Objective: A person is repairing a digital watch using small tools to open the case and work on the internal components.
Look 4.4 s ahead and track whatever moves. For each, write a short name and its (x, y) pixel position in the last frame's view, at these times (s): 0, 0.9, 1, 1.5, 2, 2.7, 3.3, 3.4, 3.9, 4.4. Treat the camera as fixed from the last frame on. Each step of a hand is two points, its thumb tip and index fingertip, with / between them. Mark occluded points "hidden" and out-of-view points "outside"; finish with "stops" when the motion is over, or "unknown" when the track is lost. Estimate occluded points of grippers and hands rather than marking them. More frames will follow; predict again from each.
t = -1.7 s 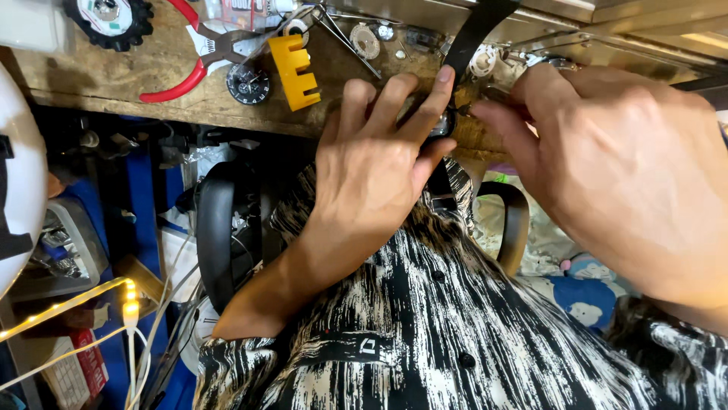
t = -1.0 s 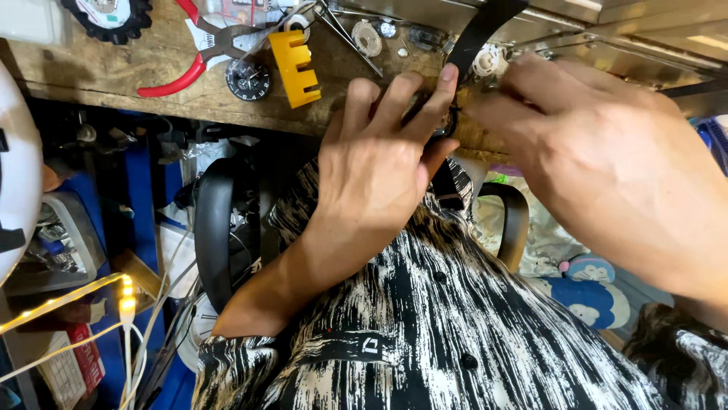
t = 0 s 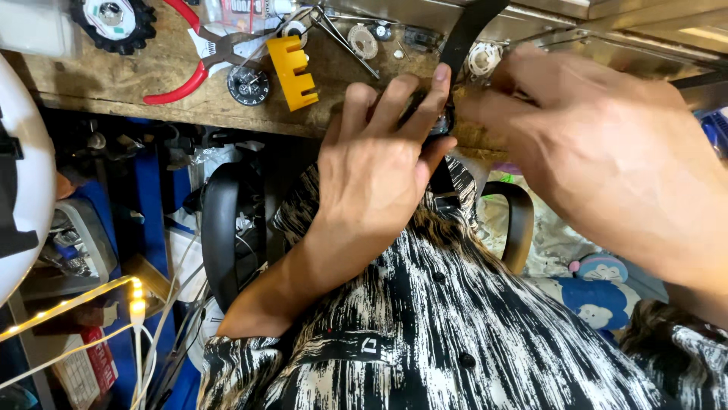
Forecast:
small red screwdriver: (491, 114) (500, 122) (499, 122) (499, 123) (475, 123) hidden hidden hidden (479, 124) (497, 122)
left hand: (450, 143)/(445, 72) (450, 140)/(443, 73) (450, 141)/(442, 72) (451, 141)/(441, 74) (449, 146)/(440, 73) (468, 180)/(439, 71) (472, 188)/(441, 75) stops
right hand: (508, 116)/(490, 114) (499, 124)/(495, 105) (499, 126)/(494, 107) (498, 132)/(497, 110) (480, 137)/(532, 128) (534, 160)/(475, 135) (497, 148)/(493, 114) (521, 145)/(477, 129) (494, 148)/(509, 112) (482, 156)/(509, 95)

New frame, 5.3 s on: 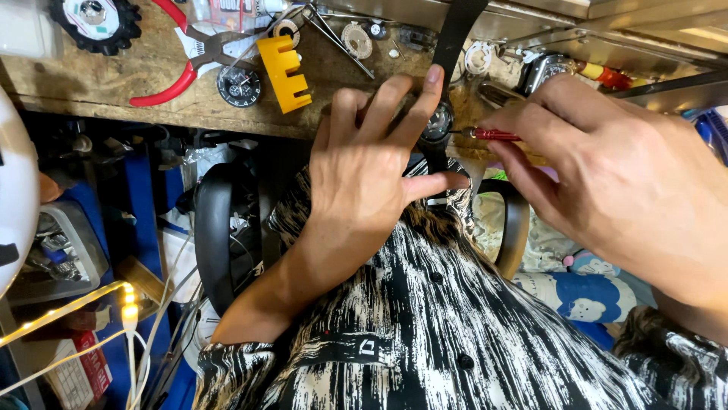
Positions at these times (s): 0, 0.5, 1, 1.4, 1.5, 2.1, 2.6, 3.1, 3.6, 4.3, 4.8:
small red screwdriver: (491, 134) (491, 136) (491, 134) (489, 135) (489, 136) (487, 136) (463, 137) (478, 141) (481, 138) (467, 137) (481, 137)
right hand: (490, 148)/(498, 122) (493, 153)/(497, 118) (492, 152)/(500, 118) (494, 153)/(501, 118) (493, 156)/(498, 117) (496, 159)/(496, 115) (481, 173)/(507, 150) (517, 181)/(483, 161) (476, 176)/(475, 88) (478, 153)/(508, 131) (478, 166)/(468, 109)

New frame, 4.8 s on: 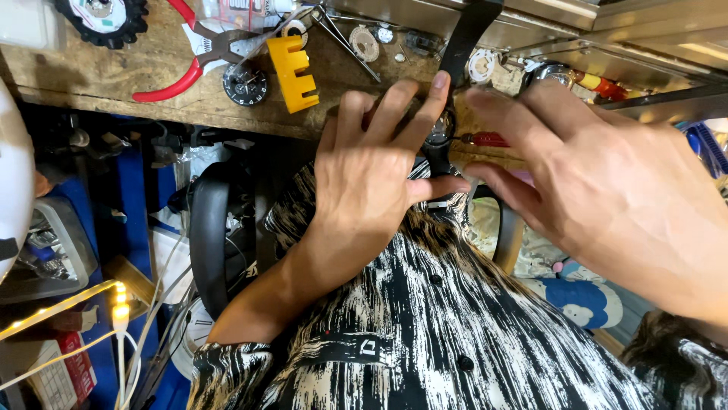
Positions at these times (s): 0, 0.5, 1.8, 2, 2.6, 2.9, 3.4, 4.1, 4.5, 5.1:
small red screwdriver: (487, 139) (466, 137) (474, 143) (471, 143) (468, 144) (468, 144) (467, 144) (464, 145) (455, 146) (453, 144)
left hand: (466, 197)/(441, 80) (466, 195)/(442, 79) (465, 192)/(441, 79) (464, 194)/(441, 80) (468, 189)/(440, 80) (469, 193)/(438, 80) (466, 193)/(438, 82) (471, 193)/(436, 81) (457, 185)/(436, 77) (451, 182)/(435, 77)
right hand: (483, 167)/(474, 111) (485, 169)/(487, 126) (474, 161)/(486, 125) (474, 161)/(484, 126) (471, 167)/(481, 132) (475, 174)/(482, 132) (473, 169)/(483, 133) (462, 172)/(488, 149) (485, 187)/(465, 161) (440, 186)/(484, 132)

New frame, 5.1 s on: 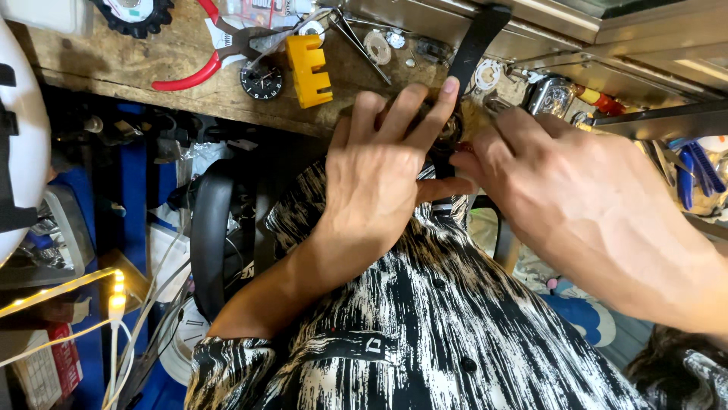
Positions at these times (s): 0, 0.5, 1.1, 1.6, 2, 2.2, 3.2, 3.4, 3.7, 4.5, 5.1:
small red screwdriver: (464, 147) (472, 150) (473, 150) (474, 150) (471, 148) (470, 148) (474, 135) stops
left hand: (457, 187)/(448, 83) (459, 186)/(447, 84) (469, 199)/(447, 85) (455, 193)/(447, 82) (466, 195)/(446, 83) stops
right hand: (450, 188)/(494, 137) (493, 201)/(479, 181) (503, 186)/(481, 155) (452, 194)/(487, 128) (470, 171)/(510, 152) (478, 175)/(491, 152) (471, 148)/(484, 118) (470, 151)/(484, 117) (472, 152)/(482, 117) (471, 154)/(483, 118) (473, 154)/(493, 126)

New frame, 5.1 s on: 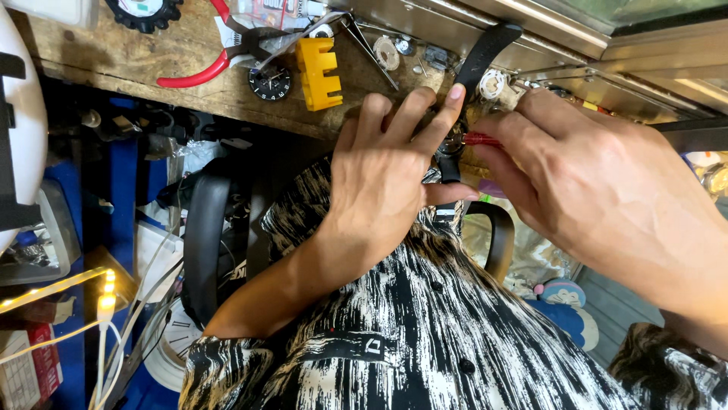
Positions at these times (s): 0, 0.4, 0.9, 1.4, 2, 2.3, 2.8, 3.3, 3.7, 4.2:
small red screwdriver: (481, 139) (482, 138) (485, 136) (486, 135) (475, 137) (470, 138) stops
right hand: (481, 159)/(501, 133) (479, 165)/(498, 134) (467, 146)/(534, 164) (472, 138)/(516, 150) (499, 166)/(455, 130) (453, 173)/(506, 141) (462, 172)/(461, 94) (463, 170)/(456, 127) (480, 169)/(461, 139) (477, 177)/(503, 151)

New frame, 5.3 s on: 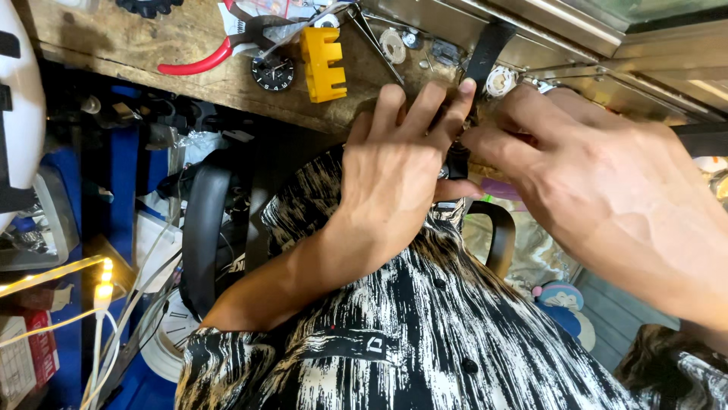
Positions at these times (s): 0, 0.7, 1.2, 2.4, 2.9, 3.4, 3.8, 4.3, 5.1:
small red screwdriver: hidden (485, 138) (509, 119) hidden (492, 121) (485, 118) (488, 118) (493, 119) (500, 120)
right hand: (474, 186)/(494, 135) (507, 158)/(510, 131) (503, 130)/(512, 106) (519, 155)/(490, 130) (496, 157)/(496, 95) (514, 143)/(524, 136) (501, 145)/(522, 131) (510, 158)/(477, 96) (502, 142)/(521, 110)

